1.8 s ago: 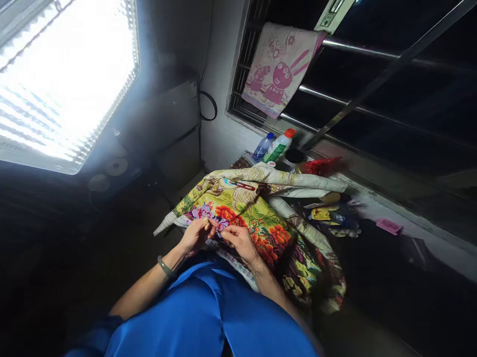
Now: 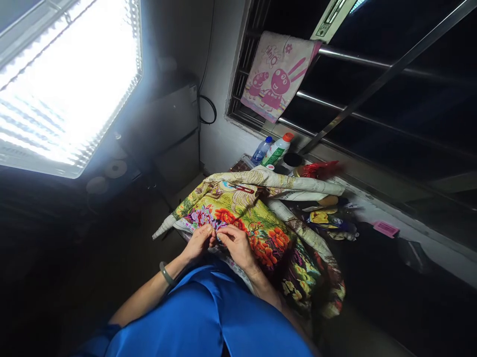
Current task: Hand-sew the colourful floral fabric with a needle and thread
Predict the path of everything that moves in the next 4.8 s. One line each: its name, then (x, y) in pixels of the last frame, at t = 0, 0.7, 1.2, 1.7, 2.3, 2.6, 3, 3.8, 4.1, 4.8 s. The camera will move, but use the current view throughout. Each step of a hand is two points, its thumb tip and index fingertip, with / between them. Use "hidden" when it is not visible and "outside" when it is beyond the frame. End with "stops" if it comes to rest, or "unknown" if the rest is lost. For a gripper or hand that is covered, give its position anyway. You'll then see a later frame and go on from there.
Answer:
sewing needle with thread: (215, 231) (216, 232) (217, 235) (216, 236) (216, 235) (217, 235) (216, 232) (215, 233) (229, 229) (277, 193)
left hand: (213, 226)/(212, 236) (214, 228)/(213, 237) (216, 232)/(215, 240) (217, 233)/(214, 245) (215, 236)/(213, 242) (208, 240)/(215, 234) (217, 232)/(213, 232) (217, 231)/(210, 238) (214, 233)/(207, 235) (258, 238)/(249, 240)
right hand: (216, 232)/(213, 237) (216, 233)/(212, 237) (218, 233)/(214, 242) (217, 235)/(213, 244) (219, 234)/(216, 244) (220, 233)/(216, 242) (219, 229)/(214, 236) (218, 232)/(214, 241) (233, 228)/(229, 237) (273, 193)/(269, 197)

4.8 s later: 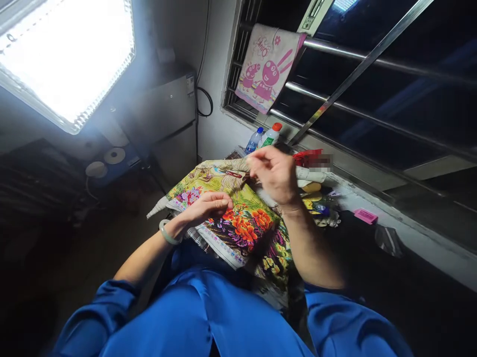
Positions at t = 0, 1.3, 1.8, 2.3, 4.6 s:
sewing needle with thread: (248, 162) (371, 153) (298, 182) (250, 201) hidden
left hand: (231, 199)/(226, 206) (194, 212)/(192, 217) (187, 222)/(184, 225) (192, 215)/(188, 216) (185, 205)/(179, 192)
right hand: (244, 160)/(243, 166) (391, 149)/(401, 144) unknown

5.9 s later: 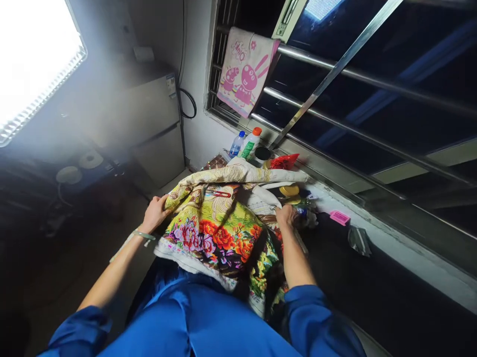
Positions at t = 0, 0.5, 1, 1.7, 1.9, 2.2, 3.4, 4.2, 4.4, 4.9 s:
colourful floral fabric: (231, 223) (230, 227) (229, 228) (229, 227) (226, 226) (226, 227) (222, 219) (224, 221) stops
sewing needle with thread: hidden hidden (258, 222) (210, 235) (204, 237) (201, 239) (199, 228) (194, 246) (200, 239) (194, 250)
left hand: (169, 210)/(168, 196) (181, 261)/(190, 237) (184, 261)/(191, 257) (196, 251)/(193, 253) (188, 242)/(189, 246) (169, 247)/(173, 241) (193, 239)/(193, 235) (193, 256)/(193, 250) (175, 261)/(183, 259) (192, 242)/(193, 245)
right hand: (277, 207)/(277, 209) (300, 205)/(298, 197) (262, 205)/(264, 202) (206, 235)/(211, 238) (202, 234)/(206, 238) (200, 236)/(203, 240) (199, 228)/(199, 229) (195, 244)/(194, 248) (201, 237)/(201, 241) (192, 246)/(193, 252)

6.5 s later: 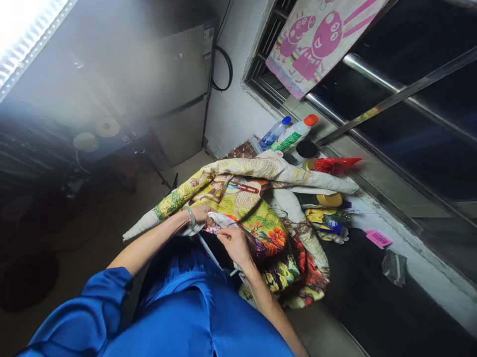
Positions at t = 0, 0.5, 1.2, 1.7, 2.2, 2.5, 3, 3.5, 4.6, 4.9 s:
sewing needle with thread: (217, 231) (216, 231) (214, 231) (214, 230) (217, 216) (312, 169) (216, 221) (218, 218) (249, 197) (245, 216)
right hand: (218, 234)/(214, 238) (218, 233)/(214, 237) (215, 234)/(213, 236) (213, 228)/(214, 233) (218, 217)/(216, 220) (360, 157)/(354, 169) (218, 226)/(214, 228) (218, 224)/(215, 228) (248, 197)/(246, 202) (242, 209)/(238, 203)

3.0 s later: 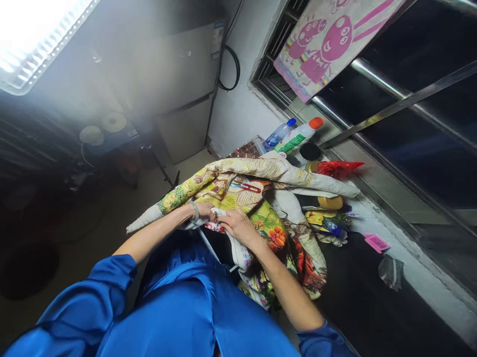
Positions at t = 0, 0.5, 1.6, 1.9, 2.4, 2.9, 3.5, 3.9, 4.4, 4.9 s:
sewing needle with thread: (218, 218) (219, 215) (251, 197) (246, 215) (218, 228) (217, 226) (216, 219) (214, 219) (259, 195) (398, 169)
right hand: (219, 223)/(215, 225) (219, 221)/(216, 225) (250, 196)/(248, 201) (244, 208)/(240, 201) (215, 227)/(215, 235) (216, 227)/(214, 232) (216, 224)/(215, 221) (215, 222)/(211, 225) (264, 170)/(270, 184) (393, 133)/(381, 145)

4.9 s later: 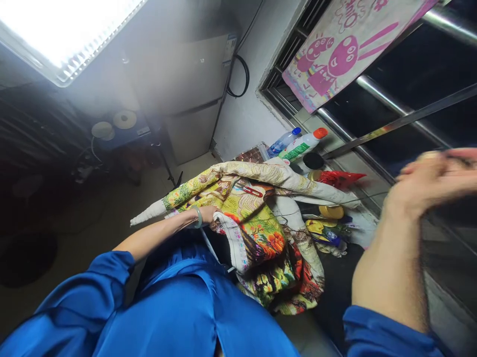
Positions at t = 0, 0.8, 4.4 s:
sewing needle with thread: (397, 178) (226, 221) hidden
right hand: (394, 144)/(383, 155) (225, 224)/(225, 227) unknown

